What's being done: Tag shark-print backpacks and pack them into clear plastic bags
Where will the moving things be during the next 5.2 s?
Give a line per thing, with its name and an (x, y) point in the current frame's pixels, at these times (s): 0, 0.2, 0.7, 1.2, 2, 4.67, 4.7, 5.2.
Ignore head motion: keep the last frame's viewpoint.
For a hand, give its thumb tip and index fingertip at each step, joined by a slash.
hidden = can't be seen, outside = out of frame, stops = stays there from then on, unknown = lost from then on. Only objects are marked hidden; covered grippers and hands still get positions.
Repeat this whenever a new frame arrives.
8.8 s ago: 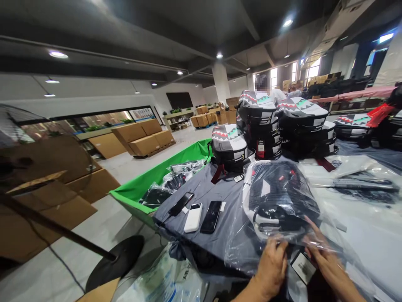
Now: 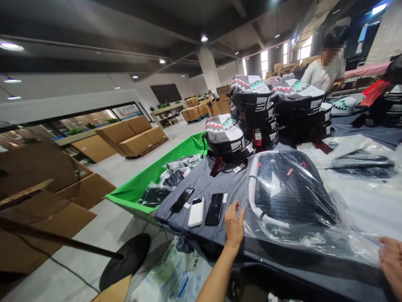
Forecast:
clear plastic bag: hidden (294, 204) (294, 202) (295, 200) (295, 201) (294, 197) (294, 196) (288, 195)
left hand: (248, 208)/(246, 206) (292, 236)/(282, 216) (286, 231)/(285, 232) (284, 219)/(281, 224) (296, 260)/(287, 233) (278, 213)/(277, 222) stops

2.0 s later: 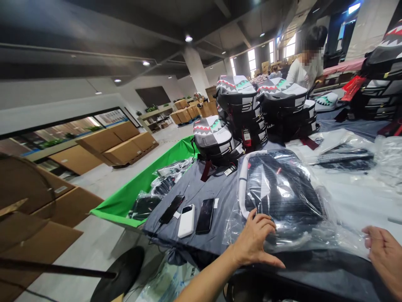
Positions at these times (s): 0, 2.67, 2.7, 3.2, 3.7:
clear plastic bag: (283, 201) (283, 197) (282, 196) (276, 196) (276, 196)
left hand: (285, 263)/(276, 236) (268, 215)/(268, 224) stops
right hand: (368, 230)/(364, 232) (345, 243)/(353, 254) (335, 239)/(345, 248) (292, 219)/(303, 214) (291, 217)/(299, 215)

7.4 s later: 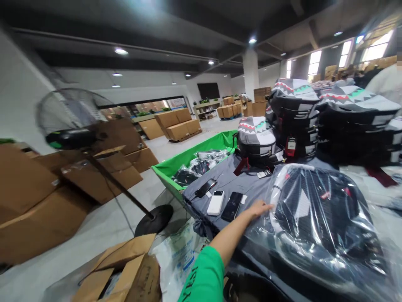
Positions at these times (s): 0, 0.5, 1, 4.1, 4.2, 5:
black and white backpack: (323, 220) (299, 196) (191, 131) hidden hidden hidden
clear plastic bag: (323, 226) (296, 196) (192, 133) hidden hidden hidden
left hand: (278, 205)/(271, 207) (302, 243)/(288, 211) (217, 179)/(222, 175) unknown

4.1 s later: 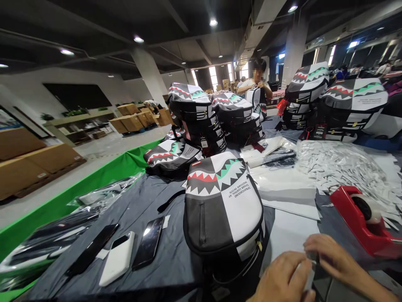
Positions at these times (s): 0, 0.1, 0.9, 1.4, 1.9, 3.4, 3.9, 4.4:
white paper sheet: (293, 243) (292, 239) (294, 237) (295, 228) (297, 230) hidden hidden outside
right hand: (314, 255)/(301, 249) (315, 237)/(305, 232) (307, 211)/(303, 211) (308, 191)/(303, 193) (311, 203)/(306, 205) (313, 202)/(314, 203) (285, 248)/(283, 236) (267, 293)/(263, 290)

